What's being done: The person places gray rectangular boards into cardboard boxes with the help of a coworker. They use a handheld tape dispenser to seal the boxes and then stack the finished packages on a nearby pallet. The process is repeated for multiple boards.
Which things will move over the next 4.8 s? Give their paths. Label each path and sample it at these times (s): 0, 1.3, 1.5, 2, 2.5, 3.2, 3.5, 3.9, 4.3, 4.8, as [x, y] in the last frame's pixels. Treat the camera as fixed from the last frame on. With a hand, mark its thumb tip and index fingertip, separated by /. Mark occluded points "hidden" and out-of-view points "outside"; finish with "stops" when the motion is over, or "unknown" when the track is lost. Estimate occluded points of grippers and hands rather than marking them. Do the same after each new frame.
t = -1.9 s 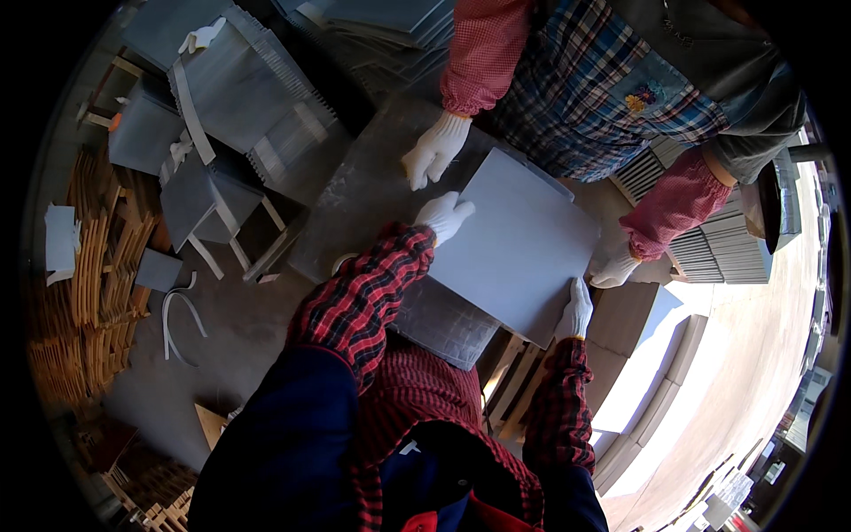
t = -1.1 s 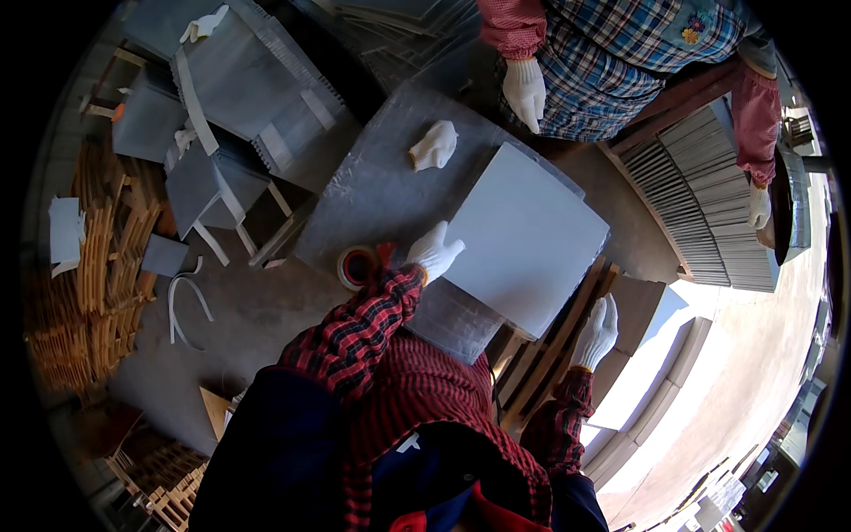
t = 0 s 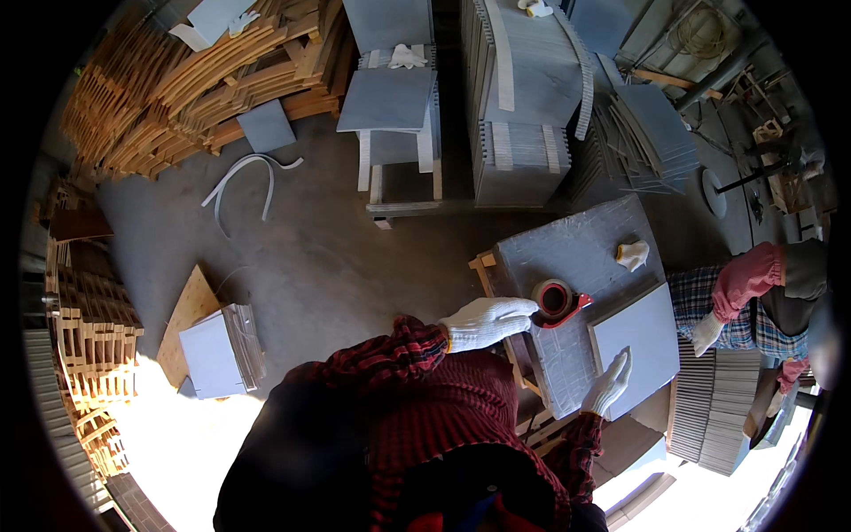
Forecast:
crumpled white glove with yellow cuff: [535, 8] [535, 8] [535, 8] outside [379, 5] [421, 24] [372, 39] [436, 36] [380, 39] [358, 2]
left hand: [524, 325]/[532, 307] [336, 96]/[341, 100] [328, 50]/[333, 50] [388, 5]/outside outside stops
right hand: [623, 355]/[626, 350] [540, 34]/[575, 41] [546, 29]/[583, 36] [523, 11]/[529, 18] [369, 12]/[372, 11] [417, 21]/[417, 25] [368, 39]/[376, 47] [439, 37]/[436, 40] [378, 39]/[387, 46] [355, 3]/[361, 7]

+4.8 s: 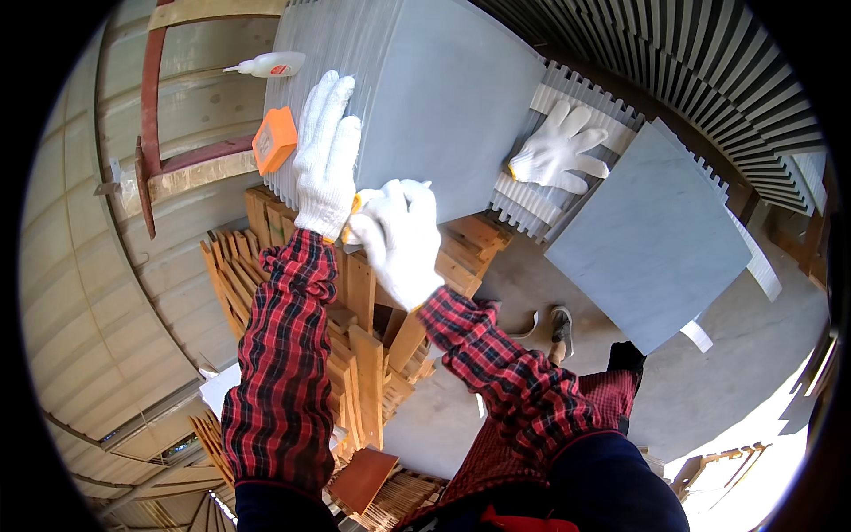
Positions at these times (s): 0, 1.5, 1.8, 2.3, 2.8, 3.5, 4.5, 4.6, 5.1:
gray square board: [445, 109] [445, 109] [445, 109] [445, 109] [445, 109] [445, 109] [432, 111] [432, 108] [574, 181]
crumpled white glove with yellow cuff: [372, 210] [474, 215] [470, 245] [419, 233] [364, 240] [649, 198] stops
left hand: [350, 121]/[349, 84] [374, 121]/[348, 73] stops
right hand: [366, 210]/[383, 196] [486, 199]/[480, 204] [485, 225]/[482, 227] [428, 221]/[432, 220] [371, 234]/[379, 222] [517, 173]/[558, 125] [375, 108]/[461, 54] [378, 109]/[464, 55] [579, 223]/[588, 205]

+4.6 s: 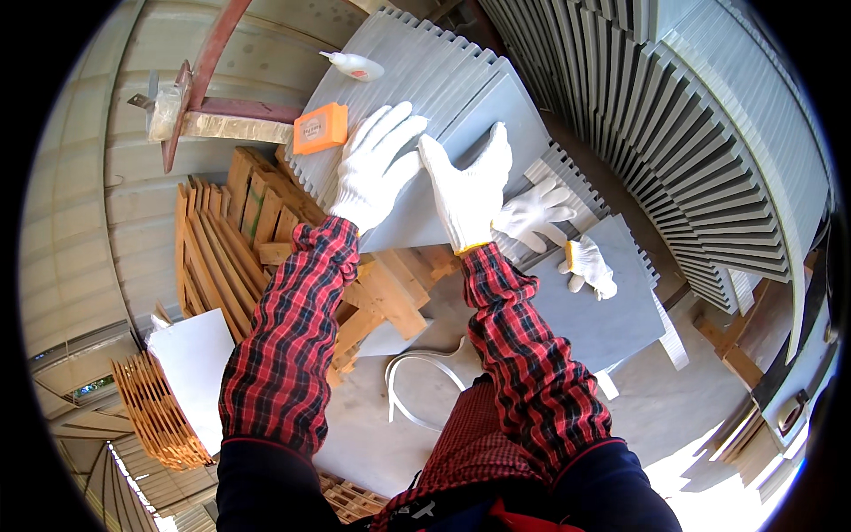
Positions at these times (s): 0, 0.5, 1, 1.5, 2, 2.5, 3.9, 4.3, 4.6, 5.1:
gray square board: [463, 162] [541, 246] [535, 285] [613, 463] outside outside hidden hidden hidden hidden
left hand: [417, 156]/[418, 123] [421, 154]/[419, 123] [425, 147]/[424, 116] [527, 331]/[523, 293] [636, 523]/[640, 514] outside/[681, 525] unknown
right hand: [426, 148]/[501, 128] [536, 277]/[545, 265] [538, 331]/[532, 320] [583, 509]/[584, 500] outside outside unknown

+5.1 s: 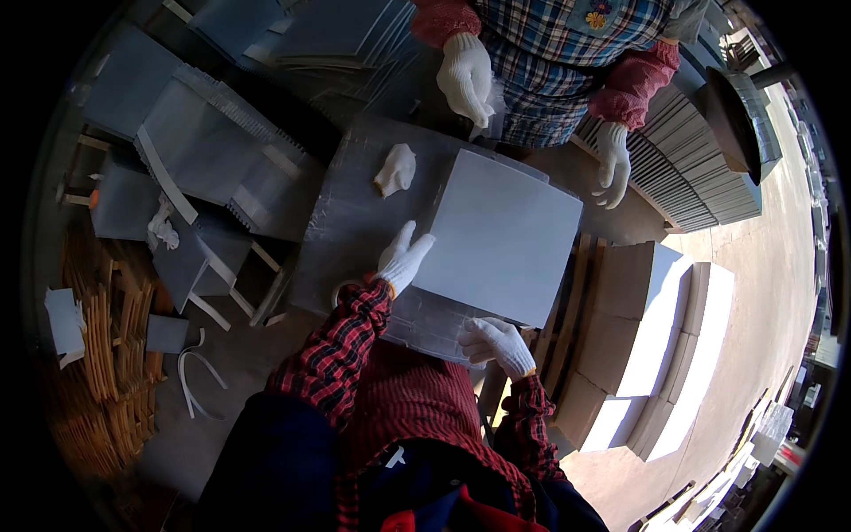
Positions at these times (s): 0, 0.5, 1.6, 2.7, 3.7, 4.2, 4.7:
gray square board: [499, 237] [500, 234] [529, 231] [525, 242] [491, 209] [463, 202] [438, 198]
red tape dispenser: [346, 293] [346, 293] [309, 276] [323, 295] stops
left hand: [431, 238]/[410, 223] [451, 249]/[418, 235] [346, 294]/[347, 283] [449, 277]/[422, 244] [404, 324]/[409, 320] [356, 346]/[369, 331] [339, 369]/[349, 358]
right hand: [482, 317]/[473, 323] [534, 305]/[548, 289] [562, 285]/[553, 285] [561, 288]/[549, 292] [452, 310]/[529, 285] [401, 280]/[419, 252] [363, 280]/[348, 281]

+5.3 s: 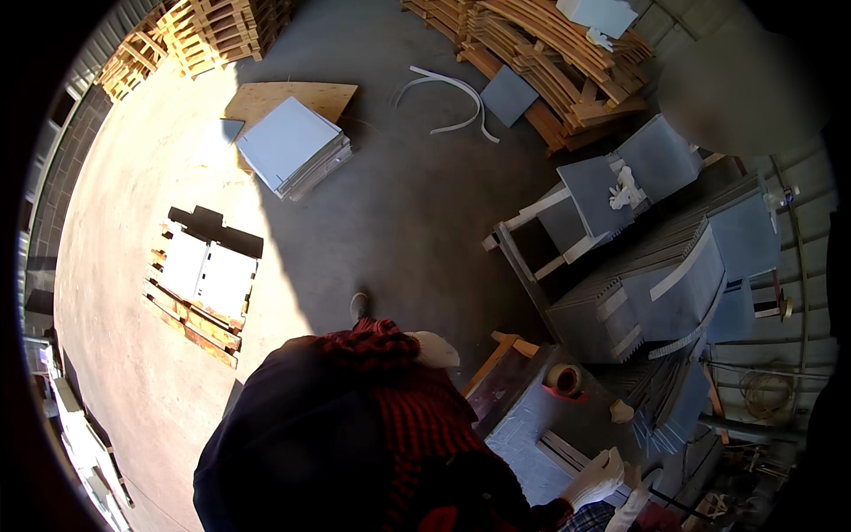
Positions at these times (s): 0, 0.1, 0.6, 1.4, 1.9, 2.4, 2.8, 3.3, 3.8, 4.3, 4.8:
white and brown cardboard box: [287, 144] [287, 144] [287, 144] [287, 144] [287, 144] [285, 141] [317, 118] [394, 361] [508, 454] [589, 465] [593, 483]
left hand: [452, 364]/[452, 363] [430, 346]/[432, 346] [314, 242]/[317, 251] [278, 215]/[282, 223] [292, 205]/[285, 220] [279, 186]/[283, 195] [295, 144]/[299, 151] [384, 295]/[370, 304] [484, 327]/[487, 322] [521, 376]/[531, 387] [615, 429]/[623, 432]
right hand: [607, 451]/[612, 449] [600, 426]/[606, 422] [434, 335]/[436, 332] [370, 149]/[376, 152] [369, 211]/[379, 220] [321, 194]/[329, 205] [330, 206]/[345, 207] [368, 392]/[384, 386] [438, 528]/outside [533, 512]/[535, 514] [555, 522]/[557, 523]

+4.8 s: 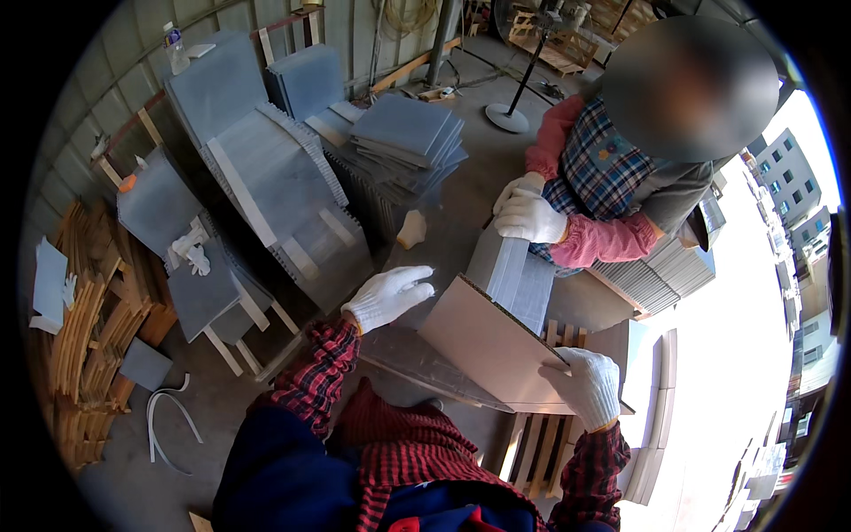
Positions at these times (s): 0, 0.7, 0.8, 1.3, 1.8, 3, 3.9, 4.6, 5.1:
white and brown cardboard box: [495, 348] [496, 370] [501, 370] [515, 369] [481, 416] [479, 396] [496, 392] [516, 385] [485, 375]
left hand: [427, 300]/[433, 275] [470, 352]/[478, 334] [474, 352]/[485, 335] [461, 371]/[492, 332] [450, 417]/[465, 371] [425, 339]/[427, 330] [464, 410]/[495, 355] [445, 369]/[441, 346] [416, 359]/[414, 343]
right hand: [549, 369]/[552, 360] [560, 379]/[559, 366] [561, 379]/[558, 368] [520, 392]/[563, 357] [533, 419]/[540, 426] [526, 388]/[531, 393] [520, 441]/[555, 401] [584, 463]/[615, 416] [520, 390]/[526, 384]

